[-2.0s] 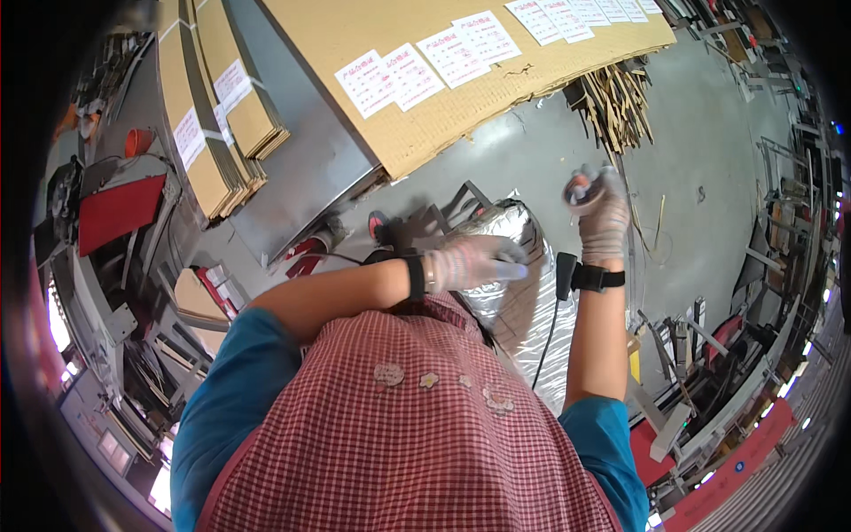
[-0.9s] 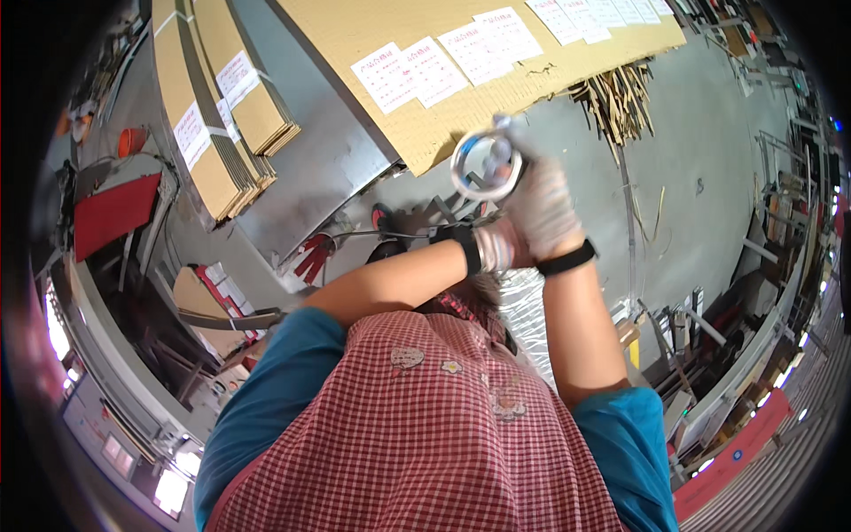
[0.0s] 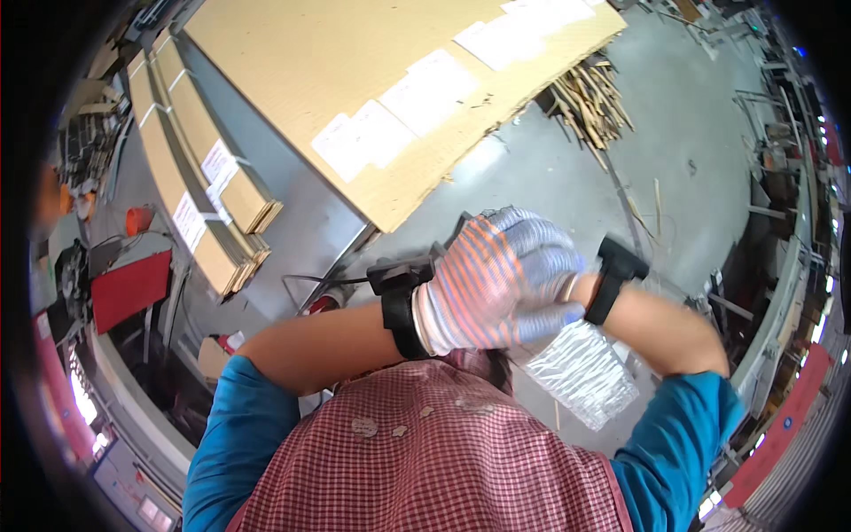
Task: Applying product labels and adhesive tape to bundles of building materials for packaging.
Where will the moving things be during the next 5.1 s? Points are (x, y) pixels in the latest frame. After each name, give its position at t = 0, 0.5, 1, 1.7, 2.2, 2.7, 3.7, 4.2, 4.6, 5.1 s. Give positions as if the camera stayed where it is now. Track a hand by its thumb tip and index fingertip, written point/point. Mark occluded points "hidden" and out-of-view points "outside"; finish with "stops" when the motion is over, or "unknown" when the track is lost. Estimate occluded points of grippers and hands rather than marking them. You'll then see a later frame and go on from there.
roll of white tape: (457, 248) (465, 268) hidden hidden (456, 206) (501, 205) (411, 283) (405, 280) (401, 277) (395, 274)
bundle of long tan strips: hidden hidden hidden (335, 149) (352, 164) (382, 193) (386, 195) (395, 198) (398, 197) (429, 239)
white product label with red print: (342, 146) (342, 146) (342, 146) (360, 177) (373, 199) (423, 235) (427, 233) (432, 236) (479, 291) (504, 346)
left hand: (573, 312)/(579, 257) (565, 358)/(575, 320) (370, 196)/(348, 178) (421, 189)/(392, 149) (387, 225)/(401, 218) (438, 266)/(431, 250) (393, 274)/(399, 269) (447, 276)/(429, 257) (437, 257)/(428, 242) (408, 263)/(417, 272)
right hand: (499, 249)/(497, 226) (507, 281)/(493, 275) (484, 204)/(479, 197) (460, 222)/(474, 206) (436, 226)/(439, 207) (471, 263)/(479, 217) (448, 280)/(442, 225) (456, 223)/(456, 217) (501, 281)/(493, 258) (450, 207)/(452, 197)

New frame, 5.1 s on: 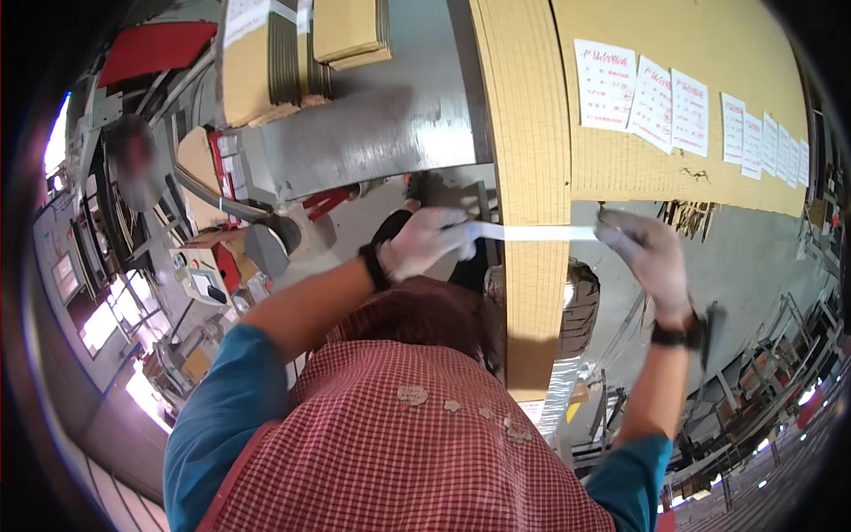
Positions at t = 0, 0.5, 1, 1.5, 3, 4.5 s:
roll of white tape: (459, 231) (491, 222) (488, 210) (488, 216) hidden (571, 249)
bundle of long tan strips: (535, 206) (535, 206) (535, 206) (535, 206) (534, 271) (533, 300)
left hand: (485, 236)/(481, 244) (493, 216)/(500, 209) (497, 208)/(499, 213) (498, 208)/(502, 207) (504, 308)/(500, 303) (517, 256)/(518, 216)
right hand: (585, 235)/(586, 217) (685, 273)/(661, 239) (738, 336)/(744, 308) (529, 272)/(604, 223) (560, 333)/(569, 304) (543, 275)/(547, 259)

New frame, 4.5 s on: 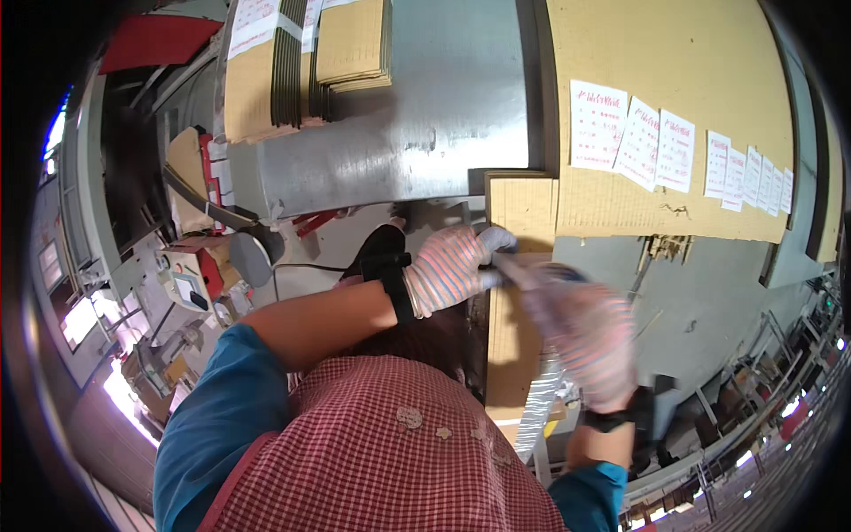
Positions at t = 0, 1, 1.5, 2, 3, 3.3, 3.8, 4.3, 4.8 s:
roll of white tape: (553, 281) hidden hidden hidden hidden hidden (505, 392) stops
bundle of long tan strips: (515, 326) (404, 412) (419, 407) (409, 353) (421, 314) (406, 350) (372, 433) stops
left hand: (500, 283)/(503, 245) (410, 340)/(418, 342) (423, 412)/(429, 415) (400, 349)/(411, 343) (423, 359)/(425, 337) (435, 429)/(455, 416) (370, 440)/(386, 424) (367, 444)/(382, 428) (367, 447)/(378, 430)
right hand: (525, 304)/(529, 289) (399, 481)/(407, 453) (427, 426)/(425, 415) (414, 472)/(428, 450) (447, 406)/(453, 389) (452, 348)/(461, 329) (475, 401)/(513, 403) (380, 453)/(400, 426) (374, 455)/(386, 429)

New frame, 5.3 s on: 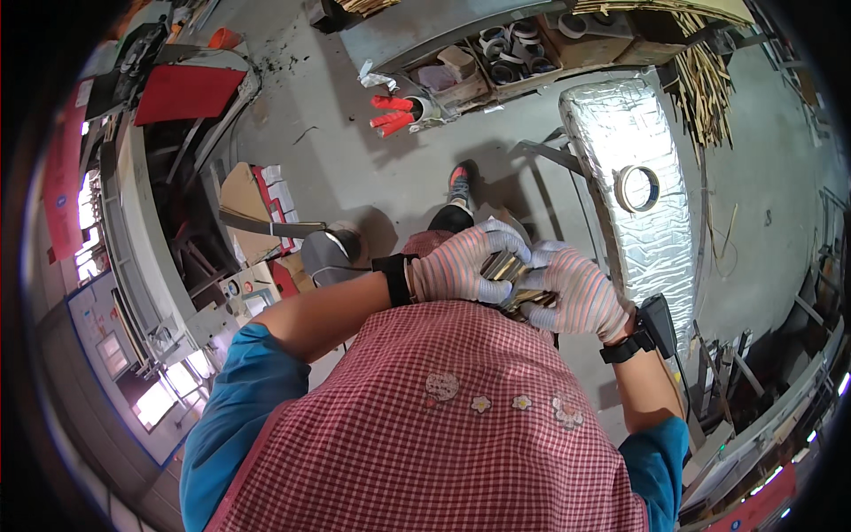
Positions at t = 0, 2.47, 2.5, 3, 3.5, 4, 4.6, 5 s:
bundle of long tan strips: (516, 281) (546, 241) (541, 238) (546, 254) (538, 270) (523, 235) (573, 282) (539, 206)
white product label with red print: hidden (541, 189) (538, 185) (559, 250) (571, 333) hidden hidden hidden
left hand: (506, 291)/(526, 259) (509, 255)/(527, 189) (508, 258)/(524, 187) (555, 221)/(568, 233) (538, 300)/(543, 293) (524, 236)/(531, 242) (532, 341)/(611, 270) (514, 135)/(512, 160)
right hand: (531, 309)/(522, 285) (558, 262)/(566, 204) (556, 261)/(567, 206) (548, 249)/(539, 242) (541, 265)/(535, 264) (557, 382)/(568, 341) (563, 343)/(576, 324) (577, 425)/(570, 409)

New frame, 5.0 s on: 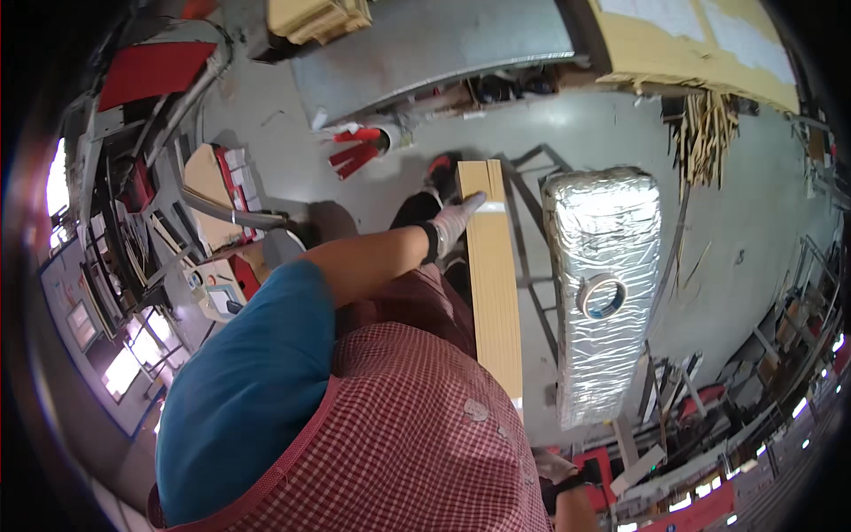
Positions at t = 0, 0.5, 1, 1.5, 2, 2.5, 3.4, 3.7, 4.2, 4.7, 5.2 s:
roll of white tape: (601, 295) (601, 295) (601, 295) (601, 295) (601, 295) (601, 295) (601, 295) (601, 295) (601, 295) (601, 295) (661, 241)
bundle of long tan strips: (496, 306) (517, 347) (493, 320) (470, 333) (474, 353) (514, 383) outside outside stops
bundle of long tan strips: hidden hidden hidden hidden hidden hidden hidden outside outside (596, 12) (605, 24)
white product label with red print: hidden (545, 378) (505, 388) (467, 400) hidden hidden outside outside stops
white product label with red print: outside outside outside outside outside outside outside outside outside (625, 84) (624, 82)
left hand: (488, 192)/(482, 209) (509, 329)/(513, 346) (503, 328)/(505, 341) (470, 300)/(460, 318) (459, 343)/(496, 312) (456, 479)/(537, 447) outside (576, 7)/outside (563, 5)/(544, 5) (616, 101)/(599, 99) (639, 229)/(621, 205)
right hand: (508, 466)/(505, 447) (557, 363)/(531, 362) (507, 358)/(498, 348) (471, 322)/(469, 311) (463, 431)/(476, 411) (517, 389)/(511, 378) (645, 195)/(635, 196) (648, 186)/(624, 193) (623, 62)/(608, 58) (670, 203)/(670, 196) (649, 282)/(651, 252)

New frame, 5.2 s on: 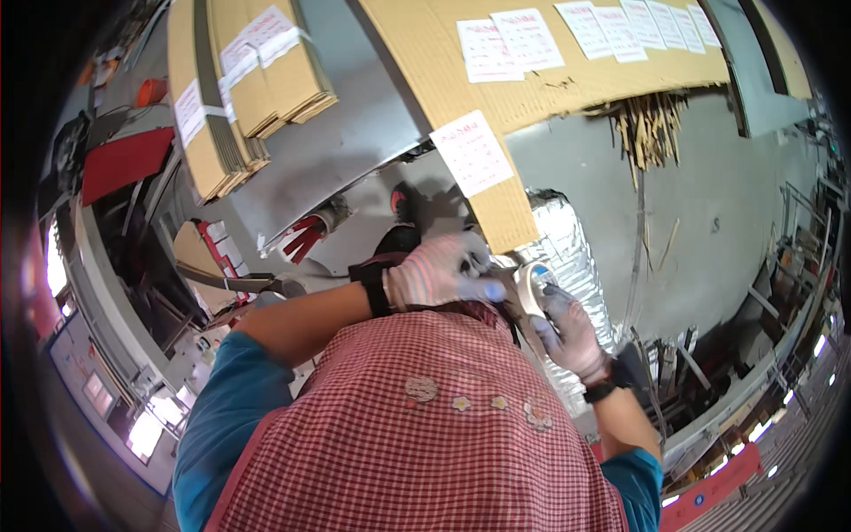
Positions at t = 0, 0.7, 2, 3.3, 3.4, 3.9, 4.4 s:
roll of white tape: (535, 287) hidden hidden (470, 203) (487, 196) hidden hidden
bundle of long tan strips: (443, 100) (443, 100) (447, 100) (464, 123) (464, 123) (477, 143) (493, 180)
white product label with red print: (472, 153) (472, 153) (486, 186) (537, 315) (537, 315) (543, 315) hidden
left hand: (494, 291)/(485, 267) (476, 181)/(481, 173) (458, 153)/(456, 166) (451, 205)/(449, 196) (476, 194)/(475, 184) (484, 199)/(466, 176) (504, 242)/(493, 217)
right hand: (533, 321)/(533, 294) (516, 165)/(488, 154) (531, 218)/(531, 187) (488, 212)/(520, 151) (481, 217)/(512, 149) (531, 157)/(532, 155) (556, 282)/(552, 256)

